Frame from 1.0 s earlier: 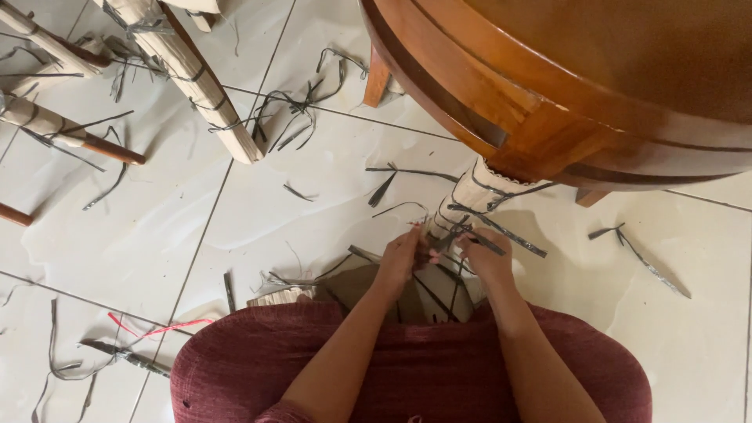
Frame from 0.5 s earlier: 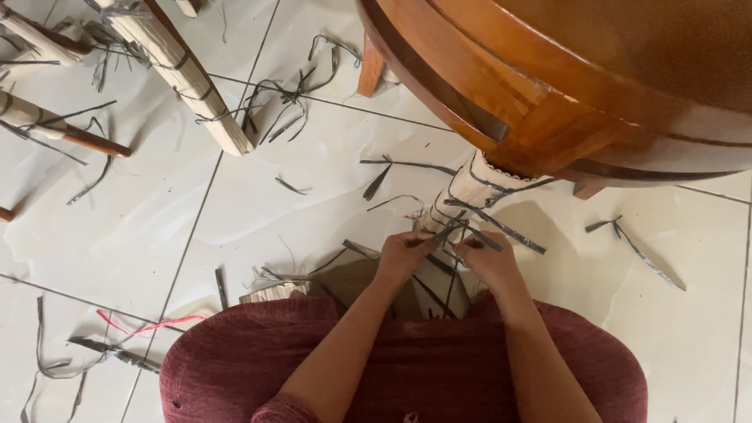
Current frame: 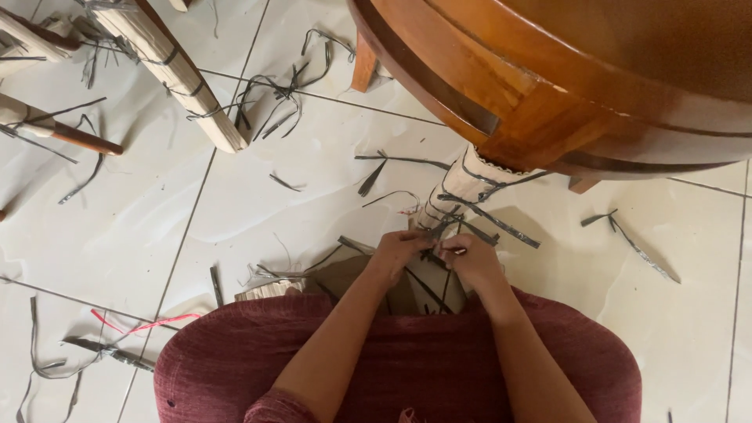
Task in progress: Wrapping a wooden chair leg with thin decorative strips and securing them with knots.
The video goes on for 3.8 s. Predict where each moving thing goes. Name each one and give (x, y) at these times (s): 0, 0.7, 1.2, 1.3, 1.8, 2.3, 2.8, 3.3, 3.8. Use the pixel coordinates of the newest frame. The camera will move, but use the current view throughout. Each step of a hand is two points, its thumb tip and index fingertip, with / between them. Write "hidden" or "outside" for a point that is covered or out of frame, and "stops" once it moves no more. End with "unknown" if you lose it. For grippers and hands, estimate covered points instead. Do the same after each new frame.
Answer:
left hand: (436, 239)/(425, 234) (433, 242)/(429, 234) (429, 242)/(429, 243) (430, 243)/(427, 241) (428, 239)/(426, 236) (429, 240)/(429, 238) (434, 239)/(430, 235) (428, 238)/(428, 238) (418, 231)/(425, 239)
right hand: (445, 252)/(447, 245) (434, 237)/(449, 234) (441, 241)/(439, 236) (442, 241)/(443, 234) (433, 236)/(442, 231) (435, 239)/(442, 231) (444, 243)/(447, 233) (423, 244)/(444, 239) (446, 236)/(448, 242)

